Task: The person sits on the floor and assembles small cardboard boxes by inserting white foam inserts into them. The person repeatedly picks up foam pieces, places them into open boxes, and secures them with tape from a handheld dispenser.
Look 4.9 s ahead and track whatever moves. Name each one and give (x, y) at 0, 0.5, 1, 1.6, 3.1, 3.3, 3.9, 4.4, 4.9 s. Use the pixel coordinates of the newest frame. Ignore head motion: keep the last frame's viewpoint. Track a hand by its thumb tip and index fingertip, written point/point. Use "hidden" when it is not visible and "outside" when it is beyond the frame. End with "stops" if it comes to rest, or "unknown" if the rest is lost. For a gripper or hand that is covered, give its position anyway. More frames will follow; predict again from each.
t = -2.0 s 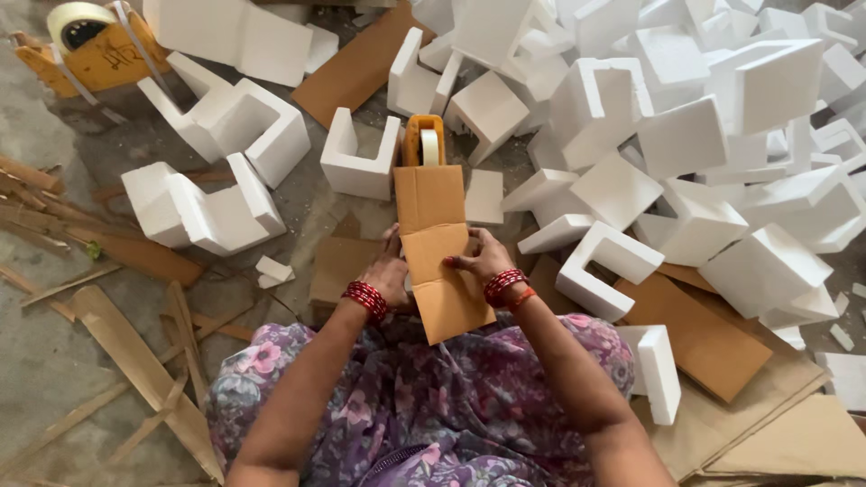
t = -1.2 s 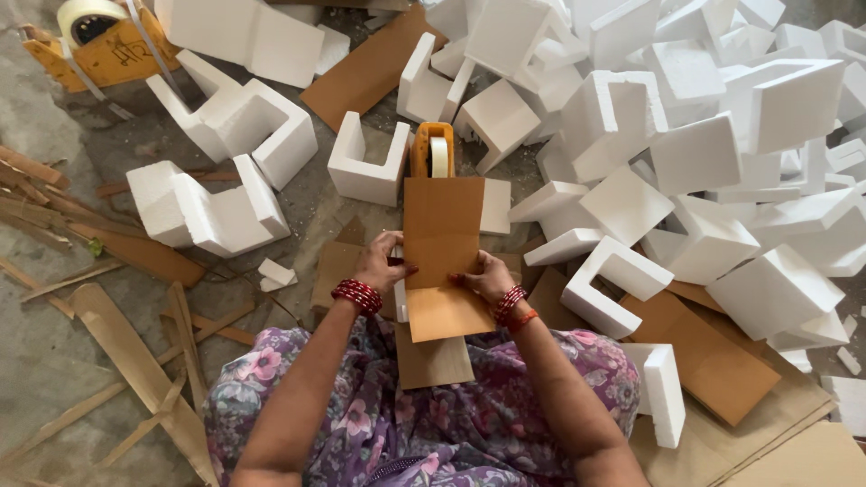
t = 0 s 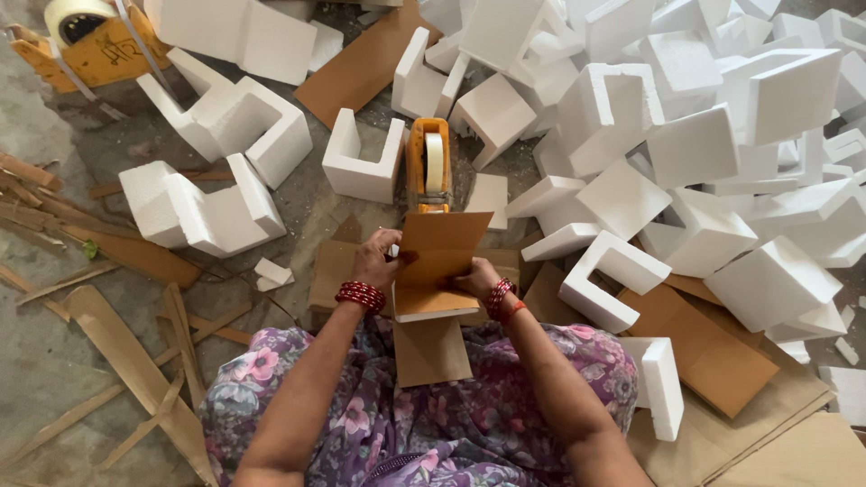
white U-shaped foam insert: (430, 295) (437, 284) stops
left hand: (415, 256)/(406, 246) (423, 261)/(409, 251) (423, 245)/(410, 247) (411, 248)/(420, 235) (404, 256)/(429, 236) (406, 253)/(424, 234) (412, 257)/(430, 235) stops
right hand: (446, 279)/(442, 274) (438, 271)/(443, 278) (437, 278)/(440, 274) (437, 277)/(443, 263) (450, 256)/(447, 223) (439, 258)/(437, 232) (444, 195)/(449, 204) (457, 217)/(458, 225) (460, 278)/(461, 277)

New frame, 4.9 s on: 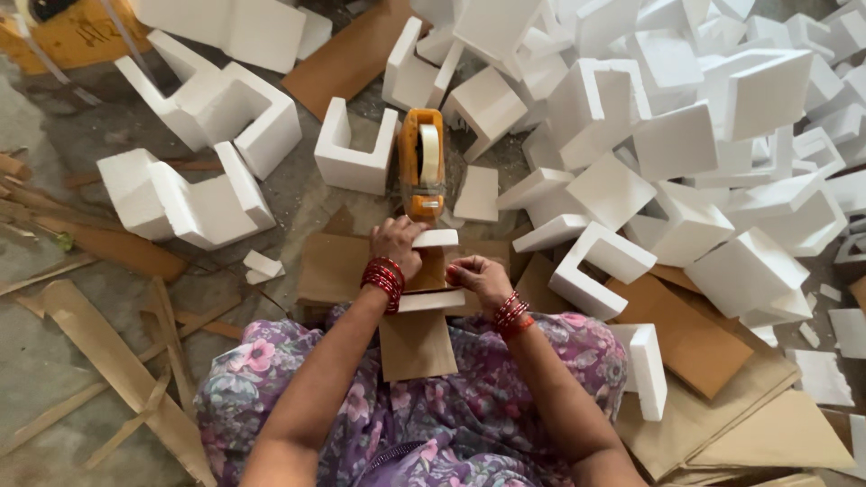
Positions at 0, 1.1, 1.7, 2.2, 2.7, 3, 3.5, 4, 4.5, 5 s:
creased brown cardboard liner: (429, 269) (430, 273) (420, 283) (425, 280) (425, 282) (425, 284) (414, 285) (445, 277) (432, 277) (433, 278)
white U-shaped foam insert: (430, 271) (430, 273) (421, 284) (425, 280) (426, 282) (424, 285) (415, 283) (449, 278) stops
tan and orange cardboard wrapper: (417, 344) (417, 347) (403, 354) (407, 353) (402, 354) (404, 355) (403, 357) (425, 348) stops
left hand: (410, 254)/(426, 230) (409, 250)/(430, 231) (396, 258)/(420, 243) (399, 252)/(418, 238) (401, 255)/(421, 242) (400, 259)/(422, 246) (379, 261)/(394, 242) (419, 250)/(428, 230) (417, 249)/(436, 232) (413, 257)/(439, 233)
right hand: (455, 269)/(455, 268) (442, 252)/(452, 246) (449, 209)/(444, 214) (428, 215)/(427, 218) (430, 246)/(432, 250) (459, 242)/(457, 220) (433, 271)/(439, 251) (434, 188)/(438, 198) (443, 266)/(441, 278) (434, 277)/(435, 281)

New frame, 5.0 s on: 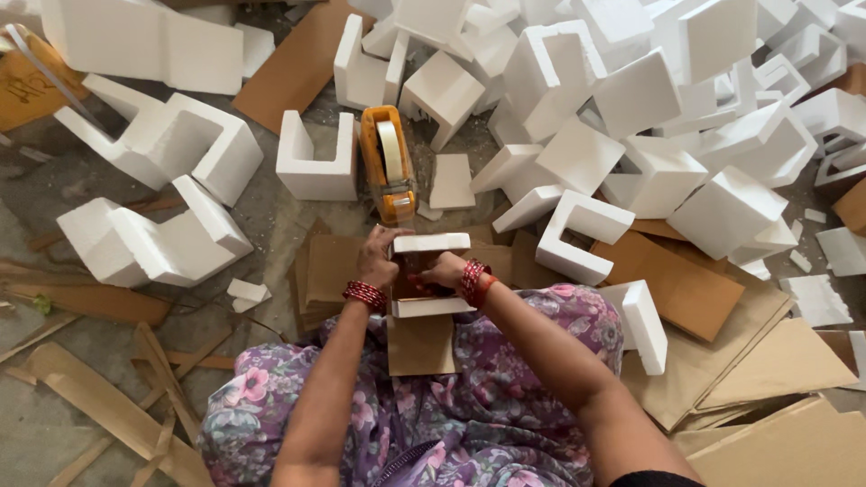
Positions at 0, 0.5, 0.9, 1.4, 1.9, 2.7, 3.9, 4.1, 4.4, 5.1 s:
creased brown cardboard liner: (414, 277) (415, 279) (424, 278) (423, 279) (424, 281) (428, 282) (415, 276) (411, 276) (396, 282) (404, 265)
white U-shaped foam insert: (432, 275) (429, 275) (431, 277) (428, 279) (428, 281) (432, 282) (417, 272) (414, 273) (397, 283) (404, 265)
left hand: (389, 261)/(409, 232) (413, 263)/(412, 234) (406, 257)/(402, 245) (409, 262)/(403, 245) (409, 260)/(403, 244) (413, 263)/(406, 241) (408, 284)/(366, 250) (377, 276)/(378, 232) (378, 254)/(393, 235) (372, 248)/(389, 226)
right hand: (416, 276)/(417, 279) (414, 276)/(412, 274) (423, 239)/(429, 241) (398, 211)/(412, 222) (396, 211)/(403, 218) (412, 230)/(417, 219) (427, 263)/(447, 265) (457, 265)/(469, 272) (410, 267)/(398, 225) (458, 194)/(442, 186)

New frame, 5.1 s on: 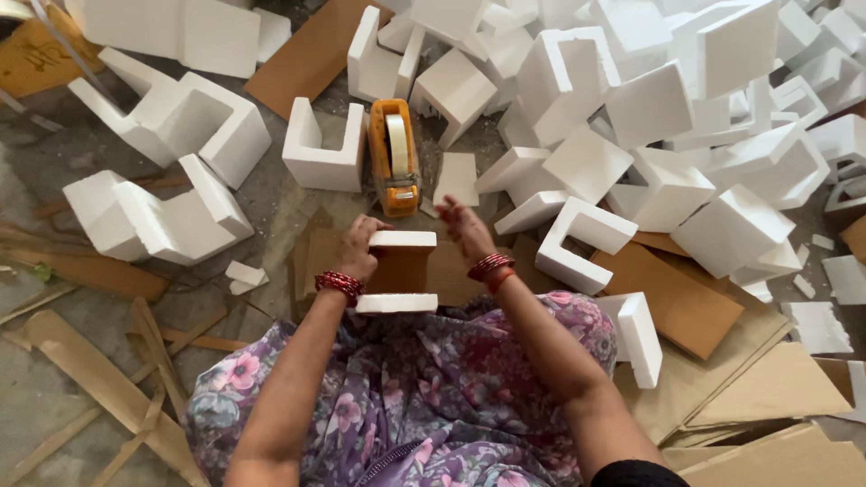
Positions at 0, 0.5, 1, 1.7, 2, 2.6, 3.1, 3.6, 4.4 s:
right hand: (459, 203)/(445, 194) (421, 241)/(411, 227) (419, 238)/(412, 227) (435, 243)/(436, 249) (430, 273)/(430, 278) (419, 254)/(432, 245) (410, 196)/(405, 206) (406, 207)/(409, 215) (425, 237)/(427, 206)

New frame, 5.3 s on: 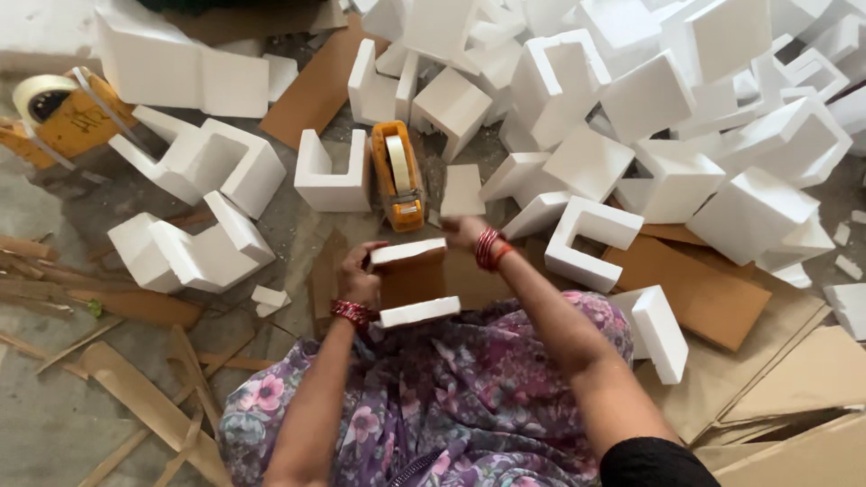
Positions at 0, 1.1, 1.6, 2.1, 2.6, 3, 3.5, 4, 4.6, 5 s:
creased brown cardboard liner: (413, 283) (423, 284) (429, 292) (427, 296) (448, 285) (445, 289) (443, 292) (448, 295) (440, 276) (439, 285)
white U-shaped foam insert: (414, 283) (441, 282) (446, 290) (442, 292) (449, 285) (448, 289) (445, 292) (449, 296) (438, 274) (436, 273)
left hand: (375, 273)/(383, 247) (413, 262)/(416, 242) (410, 275)/(421, 248) (420, 272)/(416, 254) (428, 273)/(424, 258) (429, 274)/(426, 258) (422, 270)/(414, 262) (432, 277)/(424, 259) (414, 274)/(407, 260) (410, 269)/(412, 246)
right hand: (441, 254)/(438, 231) (433, 281)/(433, 287) (436, 295)/(433, 294) (427, 298)/(426, 299) (414, 210)/(419, 223) (411, 219)/(416, 227) (416, 250)/(430, 241) (438, 261)/(446, 251) (459, 259)/(460, 239) (457, 226)/(455, 213)

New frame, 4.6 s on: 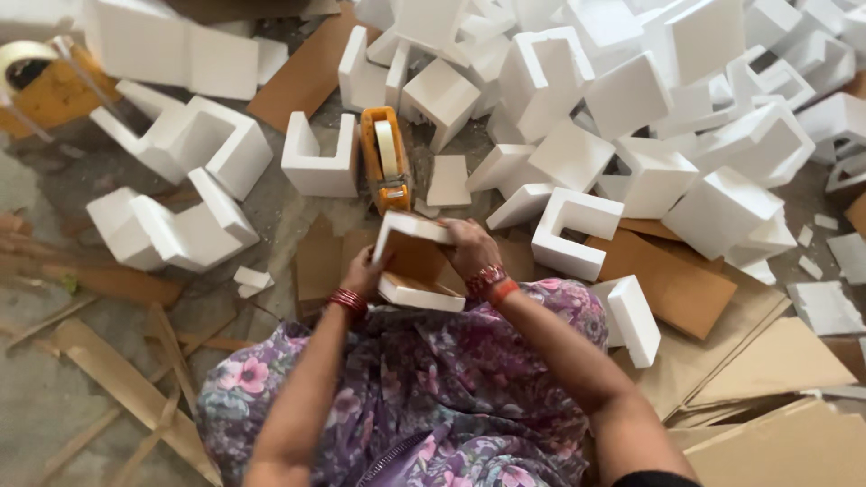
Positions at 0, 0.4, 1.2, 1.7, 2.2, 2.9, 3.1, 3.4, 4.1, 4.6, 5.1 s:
white U-shaped foam insert: (417, 261) (416, 260) (412, 253) (422, 255) (417, 253) (417, 261) (419, 262) (419, 263) (426, 339) (419, 335) (403, 343)
tan and orange cardboard wrapper: (422, 285) hidden hidden hidden hidden hidden hidden hidden (414, 306) (402, 304) (397, 307)
left hand: (394, 260)/(387, 246) (390, 255)/(393, 232) (395, 244)/(398, 223) (395, 245)/(400, 226) (389, 244)/(394, 222) (396, 256)/(394, 235) (395, 256)/(393, 237) (396, 255)/(395, 236) (411, 353)/(411, 337) (398, 345)/(394, 327) (405, 327)/(391, 292)
right hand: (438, 246)/(440, 227) (437, 214)/(437, 201) (421, 258)/(418, 258) (419, 274)/(416, 258) (390, 280)/(387, 273) (398, 199)/(398, 208) (399, 208)/(410, 213) (402, 230)/(417, 226) (409, 255)/(422, 238) (403, 254)/(407, 227) (414, 308)/(406, 297)

